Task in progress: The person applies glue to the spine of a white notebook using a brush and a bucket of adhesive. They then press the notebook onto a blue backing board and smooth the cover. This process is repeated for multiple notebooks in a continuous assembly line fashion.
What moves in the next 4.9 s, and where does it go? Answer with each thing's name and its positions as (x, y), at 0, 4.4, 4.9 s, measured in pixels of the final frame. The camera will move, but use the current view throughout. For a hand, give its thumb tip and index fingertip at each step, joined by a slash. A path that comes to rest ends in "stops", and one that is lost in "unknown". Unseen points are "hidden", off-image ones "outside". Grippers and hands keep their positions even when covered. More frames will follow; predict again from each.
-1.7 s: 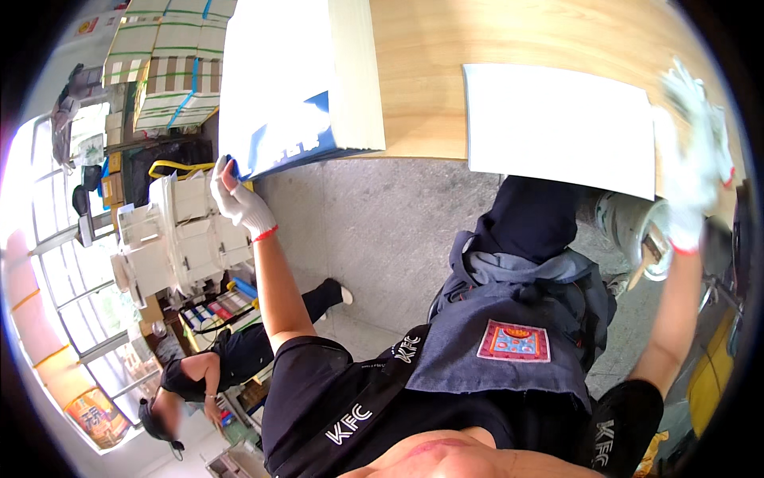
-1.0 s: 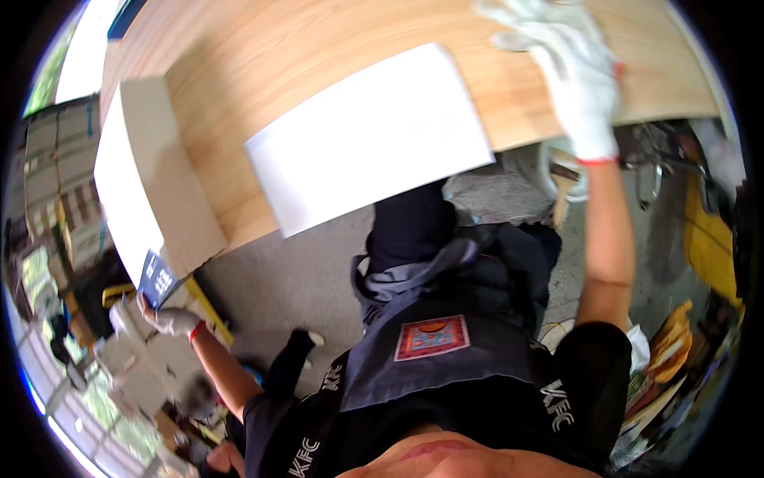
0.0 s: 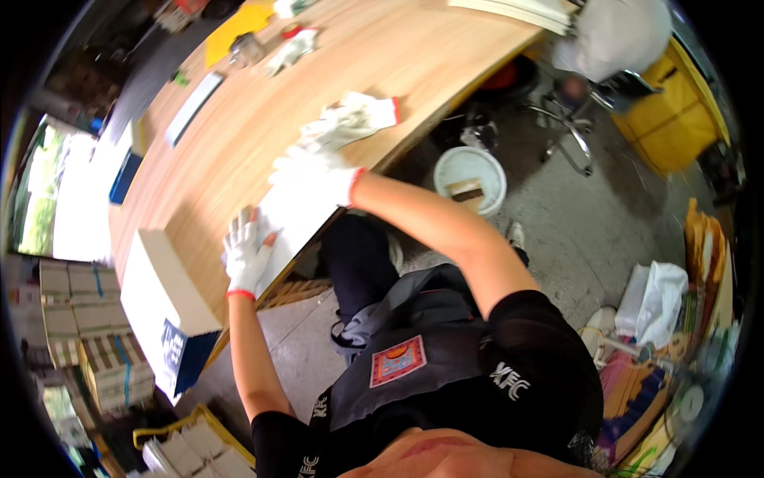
left hand: (273, 237)/(253, 210) (527, 420)/(595, 369) (500, 450)/(573, 409)

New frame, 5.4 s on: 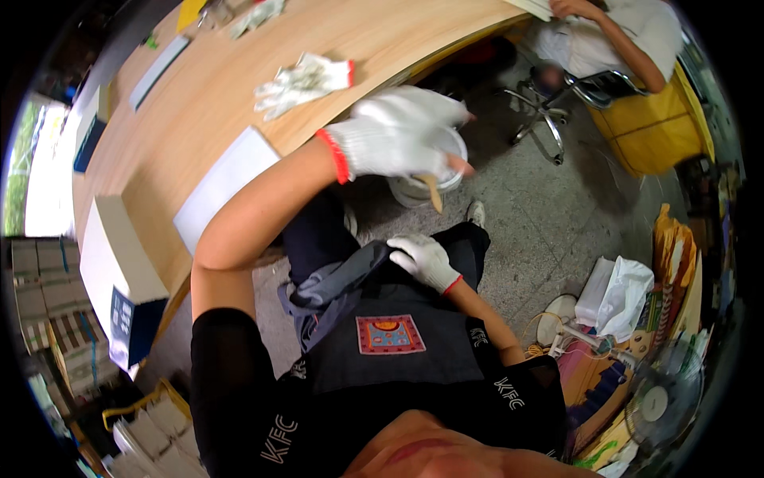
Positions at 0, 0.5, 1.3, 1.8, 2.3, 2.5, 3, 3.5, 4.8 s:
pair of white work gloves with red cuffs: (304, 82) (321, 81) hidden hidden (297, 86) stops
staggered stack of white notebooks: (532, 7) (532, 7) outside outside (421, 14) (368, 41) outside (416, 5) (441, 14)
wide wooden-handled glue brush: (431, 186) (431, 186) (431, 186) (431, 186) (431, 186) (431, 186) (431, 186) (431, 186) (468, 52)
left hand: (461, 174)/(465, 122) (345, 61)/(346, 35) outside outside outside outside (346, 39)/(339, 46) (364, 42)/(343, 52) (398, 38)/(433, 9)
right hand: (394, 257)/(394, 243) (424, 217)/(423, 206) (566, 15)/(557, 7) (522, 17)/(524, 17) (382, 96)/(429, 69) (396, 111)/(419, 81) (462, 10)/(485, 24) (462, 10)/(483, 20) (456, 88)/(473, 71)

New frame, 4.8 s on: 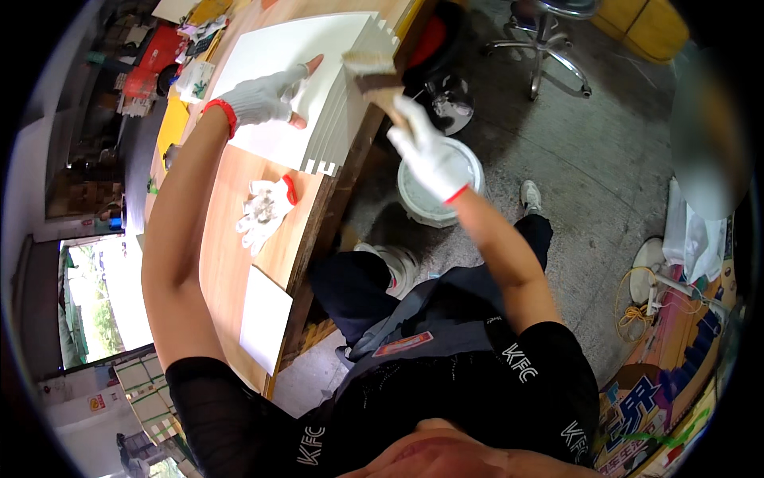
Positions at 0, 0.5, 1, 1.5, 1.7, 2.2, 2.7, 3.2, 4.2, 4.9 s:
wide wooden-handled glue brush: (380, 84) (369, 144) (372, 114) (360, 170) (387, 51) (383, 50) (332, 136) (333, 171) (382, 43) (364, 89)
left hand: (302, 127)/(318, 61) (295, 134)/(311, 65) (298, 129)/(311, 62) (295, 134)/(310, 67) (298, 134)/(313, 63) (294, 134)/(307, 66) (293, 132)/(312, 65) (297, 129)/(312, 64) (294, 135)/(307, 66) (293, 134)/(306, 74)
right hand: (396, 131)/(403, 97) (391, 187)/(392, 156) (389, 156)/(391, 123) (383, 201)/(383, 171) (398, 95)/(405, 73) (392, 94)/(399, 75) (349, 183)/(357, 148) (348, 218)/(355, 180) (388, 85)/(393, 69) (370, 132)/(382, 94)

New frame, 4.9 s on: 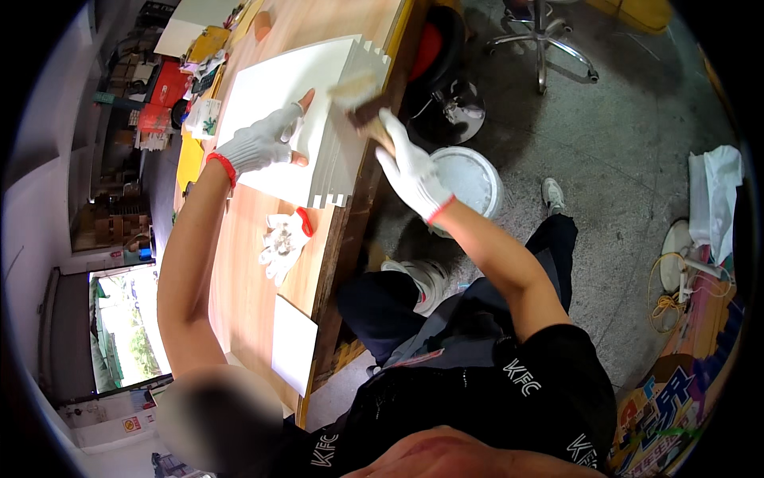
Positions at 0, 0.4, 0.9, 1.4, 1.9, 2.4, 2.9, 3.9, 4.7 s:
wide wooden-handled glue brush: (365, 111) (370, 99) (377, 133) (381, 116) (399, 90) (373, 130) (384, 93) (379, 49) (390, 74)
right hand: (379, 153)/(384, 114) (370, 138)/(385, 105) (383, 164)/(392, 134) (432, 127)/(406, 111) (449, 102)/(434, 72) (429, 128)/(405, 117) (428, 113)/(417, 94) (423, 89)/(422, 74) (418, 115)/(415, 85)

